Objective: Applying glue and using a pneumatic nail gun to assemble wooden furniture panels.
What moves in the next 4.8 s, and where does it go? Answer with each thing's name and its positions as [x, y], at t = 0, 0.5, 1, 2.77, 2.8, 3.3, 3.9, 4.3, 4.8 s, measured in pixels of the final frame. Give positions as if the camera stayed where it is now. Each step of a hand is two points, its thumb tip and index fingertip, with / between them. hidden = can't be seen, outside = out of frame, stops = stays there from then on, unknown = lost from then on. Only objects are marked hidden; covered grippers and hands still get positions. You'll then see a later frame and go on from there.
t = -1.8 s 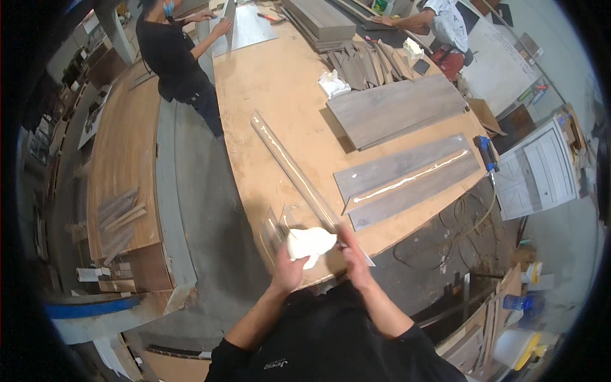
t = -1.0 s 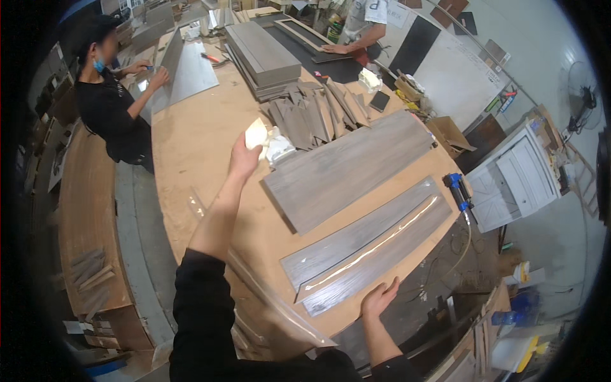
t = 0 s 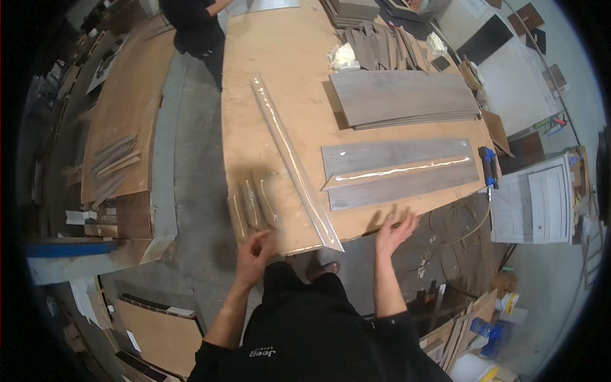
long mitered gray trim strip: [293, 164] [302, 189] [360, 257] [374, 99] [374, 100] [379, 94] stops
long mitered gray trim strip: [401, 170] [401, 170] [401, 170] [401, 170] [401, 170] [411, 169] [416, 180] [418, 163] [413, 147]
left hand: [270, 242]/[270, 232] [304, 259]/[299, 239] [336, 227]/[352, 211] [368, 95]/[373, 96] [371, 95]/[376, 98] [391, 176]/[386, 159] [398, 199]/[389, 191] [409, 180]/[408, 162] [399, 160]/[406, 141]
right hand: [384, 214]/[401, 207] [335, 265]/[337, 252] [407, 299]/[388, 298] [445, 178]/[439, 171] [446, 178]/[440, 172] [468, 165]/[469, 156] [438, 182]/[425, 181] [440, 153]/[427, 156] [446, 151]/[437, 157]

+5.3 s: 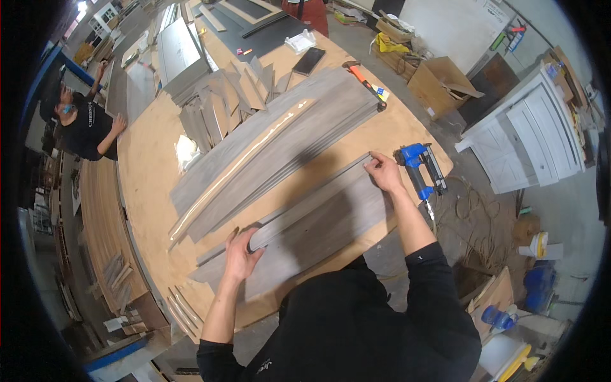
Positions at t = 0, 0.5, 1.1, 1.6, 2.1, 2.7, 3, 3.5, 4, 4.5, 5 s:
long mitered gray trim strip: [289, 210] [287, 209] [279, 211] [274, 221] [276, 229] [276, 228] [276, 228] [276, 228] [280, 234] [288, 230] [291, 224]
short mitered gray trim strip: [189, 306] [189, 306] [189, 306] [189, 306] [189, 306] [185, 297] [181, 284] [285, 294] [375, 198] [373, 193] [371, 192]
left hand: [263, 250]/[255, 229] [266, 239]/[260, 219] [254, 240]/[242, 228] [206, 266]/[199, 264] [206, 276]/[196, 273] [204, 295]/[188, 303] [196, 287]/[191, 288] [288, 287]/[298, 279] [335, 211]/[329, 193] [347, 201]/[339, 184] [346, 202]/[340, 186]
right hand: [365, 165]/[372, 153] [366, 162]/[372, 150] [376, 153]/[379, 142] [372, 164]/[375, 154] [372, 167]/[375, 153] [376, 178]/[383, 161] [350, 214]/[356, 196] [311, 267]/[291, 263] [379, 222]/[389, 200] [365, 204]/[372, 183] [363, 198]/[371, 183]

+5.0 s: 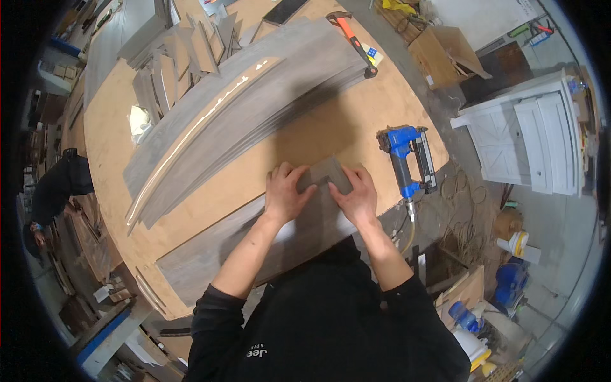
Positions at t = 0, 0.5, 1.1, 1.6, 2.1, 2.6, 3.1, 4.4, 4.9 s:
long mitered gray trim strip: [191, 134] [191, 134] [196, 136] [271, 196] [242, 255] [271, 253] [275, 245] [270, 253] [269, 255]
long mitered gray trim strip: [244, 212] [237, 212] [239, 196] stops
short mitered gray trim strip: [342, 181] [338, 183] [346, 196] stops
left hand: [312, 187]/[307, 167] [309, 186]/[302, 165] [169, 177]/[162, 167] [231, 278]/[233, 259] [231, 294]/[222, 288] [244, 283]/[235, 268] [250, 278]/[241, 263] [236, 285]/[231, 274] [240, 284]/[237, 275]
right hand: [334, 184]/[346, 166] [327, 182]/[339, 162] [349, 175]/[362, 154] [235, 257]/[234, 219] [263, 283]/[246, 261] [348, 236]/[353, 244] [352, 213]/[355, 224] [313, 254]/[311, 238] [307, 257]/[293, 243]

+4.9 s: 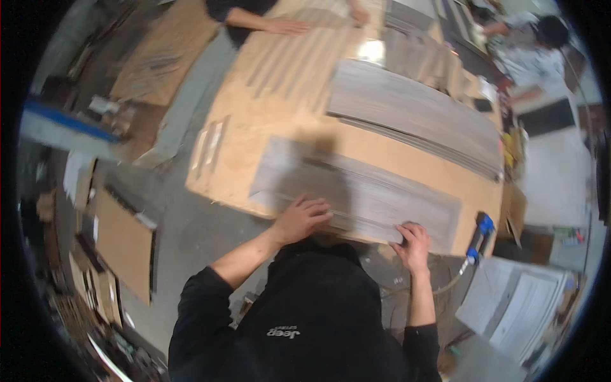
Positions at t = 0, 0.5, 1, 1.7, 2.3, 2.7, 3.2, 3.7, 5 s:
long mitered gray trim strip: [348, 224] [357, 223] [349, 217] [344, 213] [345, 210] [343, 221] stops
short mitered gray trim strip: [200, 153] [200, 153] [200, 153] [200, 153] [200, 153] [200, 153] [200, 153] [200, 153] [275, 188]
left hand: [316, 225]/[330, 215] [364, 221]/[376, 212] [438, 231]/[447, 230] [436, 232]/[443, 232] [434, 232]/[444, 231] [424, 244]/[443, 233] [426, 246]/[439, 233] [287, 161]/[280, 144] [284, 204]/[283, 182]
right hand: [391, 244]/[397, 226] [426, 253]/[434, 250] [422, 239]/[434, 245] [420, 239]/[429, 243] [423, 240]/[430, 241] [444, 261]/[448, 258] [458, 262]/[458, 262] [431, 214]/[431, 214] [300, 179]/[291, 183]

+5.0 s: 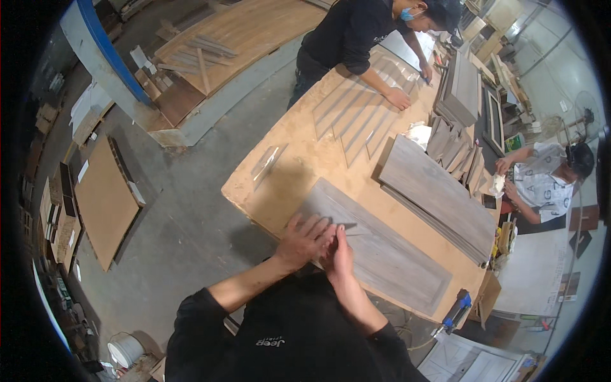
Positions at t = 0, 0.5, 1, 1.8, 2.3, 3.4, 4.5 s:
long mitered gray trim strip: [368, 282] [368, 282] [368, 282] [368, 282] [356, 274] [363, 286] [383, 290]
long mitered gray trim strip: [390, 232] [390, 232] [390, 232] [390, 232] [379, 232] [391, 243] [423, 270]
short mitered gray trim strip: [325, 229] [312, 192] [308, 203] [308, 204] [307, 200] [310, 222] hidden
gray wood-grain panel: [372, 254] [372, 254] [372, 254] [372, 254] [367, 253] [375, 263] [397, 276]
left hand: [319, 243]/[328, 225] [310, 211]/[304, 188] [309, 218]/[298, 199] [310, 222]/[297, 200] [280, 235]/[294, 209] [265, 219]/[264, 208] [406, 312]/[423, 311]
right hand: [341, 227]/[328, 227] [330, 206]/[332, 195] [332, 202]/[333, 188] [339, 207]/[341, 190] [420, 307]/[431, 298] [409, 322]/[424, 309] [440, 327]/[445, 326]

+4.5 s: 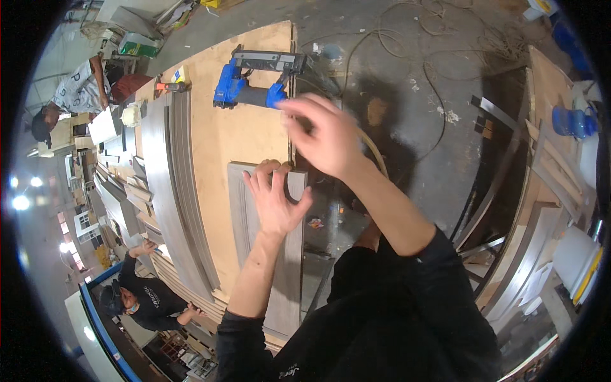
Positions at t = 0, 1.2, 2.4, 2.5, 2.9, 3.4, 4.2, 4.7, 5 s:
long mitered gray trim strip: [289, 263] [289, 263] [289, 263] [289, 263] [289, 263] [291, 267] [289, 277] [286, 272] [293, 274]
long mitered gray trim strip: [238, 234] [238, 234] [238, 234] [238, 234] [238, 234] [240, 226] [235, 257] [243, 248] [254, 246]
short mitered gray trim strip: [267, 172] [267, 172] [267, 172] [267, 172] [267, 172] [269, 172] [270, 180] [286, 177] [307, 184]
short mitered gray trim strip: hidden hidden hidden hidden hidden [279, 335] [236, 328] [227, 309] [231, 300]
gray wood-grain panel: [264, 250] [264, 250] [264, 250] [264, 250] [264, 250] [269, 253] [263, 266] [266, 256] [274, 257]
blue pneumatic nail gun: [256, 80] [347, 198] [343, 203] [343, 204] [341, 205] [381, 192] [366, 108] [350, 109] [345, 126]
left hand: [306, 190]/[288, 165] [301, 189]/[287, 167] [299, 191]/[287, 168] [299, 191]/[287, 168] [300, 191]/[286, 168] [304, 186]/[287, 167] [254, 166]/[234, 181] [273, 165]/[251, 174] [292, 172]/[266, 178]
right hand: [289, 122]/[284, 107] [358, 218]/[346, 174] [347, 224]/[341, 182] [347, 225]/[340, 183] [346, 226]/[338, 181] [375, 220]/[383, 169] [375, 132]/[337, 90] [360, 120]/[318, 99] [347, 118]/[316, 119]

